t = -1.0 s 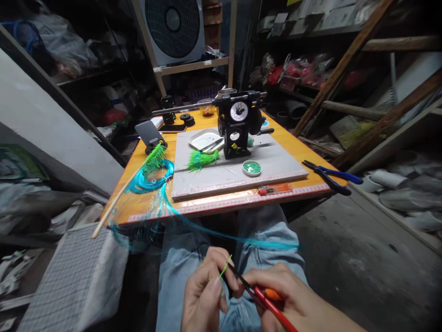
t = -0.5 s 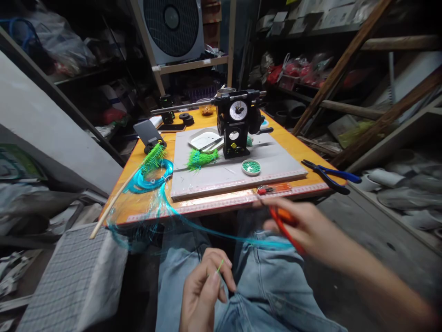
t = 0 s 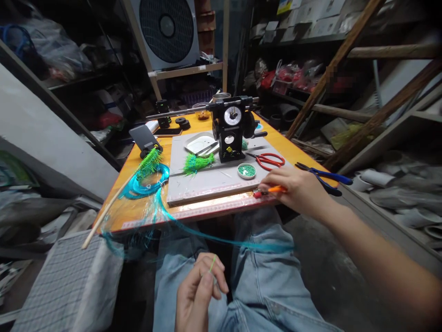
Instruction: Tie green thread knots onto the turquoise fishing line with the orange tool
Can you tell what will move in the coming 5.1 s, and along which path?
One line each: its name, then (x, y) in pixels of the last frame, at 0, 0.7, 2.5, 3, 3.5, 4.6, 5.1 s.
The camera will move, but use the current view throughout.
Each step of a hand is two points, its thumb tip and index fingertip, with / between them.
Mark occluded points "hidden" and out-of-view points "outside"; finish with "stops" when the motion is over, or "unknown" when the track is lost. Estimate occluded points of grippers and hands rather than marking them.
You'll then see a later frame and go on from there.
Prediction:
orange lighter with red top: (266, 194) (257, 273) (264, 228) (276, 191) stops
orange needle tool: (277, 189) hidden (277, 237) (279, 212) (273, 300) (259, 291) (263, 286)
short green thread: (212, 265) (232, 278) (228, 279) hidden hidden (225, 281) (225, 283)
left hand: (208, 271)/(221, 302) (226, 287)/(240, 328) (224, 287)/(235, 325) unknown
right hand: (268, 185)/(261, 184) (246, 243)/(245, 288) (259, 227)/(245, 224) (274, 205)/(257, 194) (248, 290)/(242, 295) (238, 281)/(232, 291) (235, 284)/(231, 291)

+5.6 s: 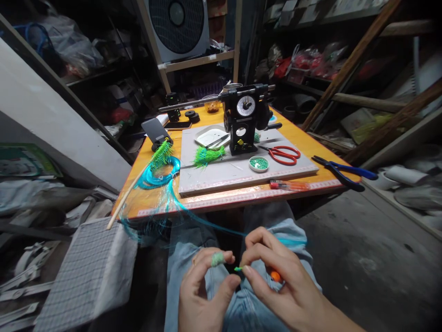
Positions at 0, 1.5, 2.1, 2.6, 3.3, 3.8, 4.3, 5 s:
orange needle tool: (276, 276) (230, 286) (133, 227) (227, 195) (295, 254) (274, 248) (250, 203) (225, 156)
short green thread: (238, 269) (206, 277) (105, 231) hidden hidden hidden hidden hidden
left hand: (237, 271)/(233, 260) (196, 276)/(191, 284) (97, 302)/(105, 293) (179, 279)/(183, 277) (215, 229)/(214, 240) (207, 241)/(205, 255) (211, 258)/(214, 261) (213, 248)/(211, 250)
right hand: (247, 266)/(243, 274) (217, 282)/(202, 282) (114, 235)/(114, 240) (202, 184)/(203, 188) (270, 243)/(268, 247) (254, 246)/(256, 258) unknown

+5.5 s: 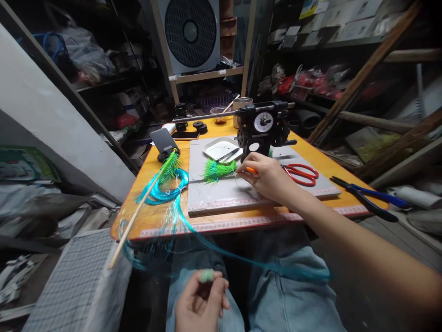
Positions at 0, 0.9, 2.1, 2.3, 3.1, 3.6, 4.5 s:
orange needle tool: (251, 171) (303, 250) (329, 310) (336, 315) (315, 296) (313, 296) (314, 300)
green thread with blue bead: hidden (277, 261) (285, 300) (295, 310) (285, 275) stops
left hand: (225, 276)/(221, 278) (252, 272)/(252, 277) (272, 307)/(263, 302) (278, 325)/(275, 295) (284, 298)/(270, 310) (283, 298)/(273, 315) (277, 300)/(271, 315)
right hand: (238, 173)/(237, 176) (266, 260)/(268, 260) (278, 313)/(272, 317) (281, 320)/(275, 328) (282, 288)/(276, 279) (277, 289)/(273, 285) (275, 293)/(272, 288)

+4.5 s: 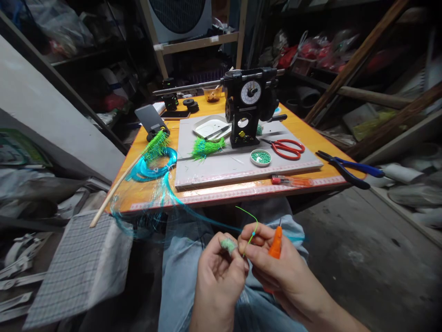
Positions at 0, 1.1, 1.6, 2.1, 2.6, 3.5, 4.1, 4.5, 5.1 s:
orange needle tool: (276, 247) (276, 248) (276, 251) (276, 251) (275, 252) (282, 248) (281, 256) (284, 255) (284, 260)
green thread with blue bead: (255, 231) (256, 230) (255, 232) (255, 233) (253, 234) (258, 237) (255, 243) (261, 241) (261, 246)
left hand: (243, 248)/(239, 262) (246, 247)/(237, 259) (245, 247)/(237, 261) (243, 247)/(234, 262) (243, 246)/(233, 261) (240, 250)/(242, 257) (233, 262)/(234, 265) (234, 263)/(234, 260) (241, 255)/(240, 275)
right hand: (243, 243)/(244, 242) (242, 245)/(242, 242) (238, 246)/(241, 244) (239, 246)/(241, 244) (238, 247)/(240, 245) (243, 247)/(247, 227) (242, 250)/(244, 234) (245, 249)/(246, 233) (243, 255)/(244, 235)

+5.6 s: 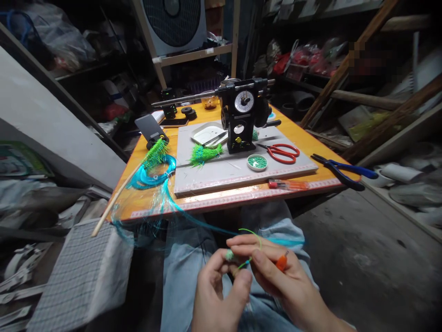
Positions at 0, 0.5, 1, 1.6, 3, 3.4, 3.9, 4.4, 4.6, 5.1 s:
orange needle tool: (281, 264) (277, 266) (277, 261) (275, 270) (274, 260) (272, 263) (273, 262) (272, 265) (270, 264) (264, 259)
green thread with blue bead: (249, 261) (256, 254) (249, 256) (249, 257) (251, 251) (250, 254) (250, 255) (249, 261) (245, 265) (247, 261)
left hand: (250, 263)/(250, 264) (246, 258)/(248, 277) (237, 267)/(231, 281) (234, 267)/(232, 270) (240, 266)/(231, 269) (237, 268)/(231, 273) unknown
right hand: (251, 251)/(233, 254) (248, 257)/(231, 255) (244, 258)/(231, 253) (239, 261)/(238, 269) (238, 258)/(238, 264) (236, 260)/(235, 264) (237, 261)/(237, 266) (234, 269)/(233, 274) (236, 276)/(232, 276) (235, 271)/(233, 279)

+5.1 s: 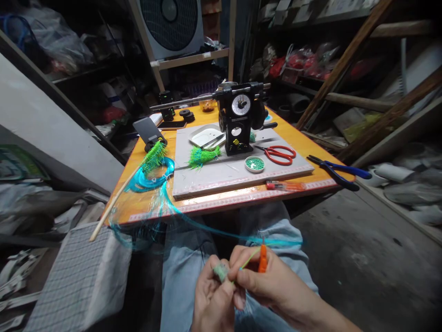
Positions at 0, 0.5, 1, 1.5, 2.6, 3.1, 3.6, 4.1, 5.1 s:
orange needle tool: (262, 260) (261, 267) (264, 154) (262, 151) (287, 245) (289, 245) (289, 249) (283, 255) (278, 258)
green thread with blue bead: (246, 263) (238, 254) (232, 247) (230, 245) (240, 260) (241, 260) (242, 261) (240, 262) (234, 264)
left hand: (235, 278)/(228, 289) (250, 256)/(254, 258) (232, 248)/(226, 245) (226, 248)/(223, 260) (232, 265)/(227, 283) (232, 264)/(226, 281) (235, 265)/(229, 282) (242, 264)/(239, 274) (231, 261)/(224, 251)
right hand: (234, 273)/(232, 282) (236, 303)/(246, 299) (255, 163)/(254, 162) (254, 159)/(253, 161) (244, 252)/(254, 236) (246, 252)/(256, 236) (245, 255)/(255, 239) (244, 263)/(236, 261) (240, 258)/(238, 249)

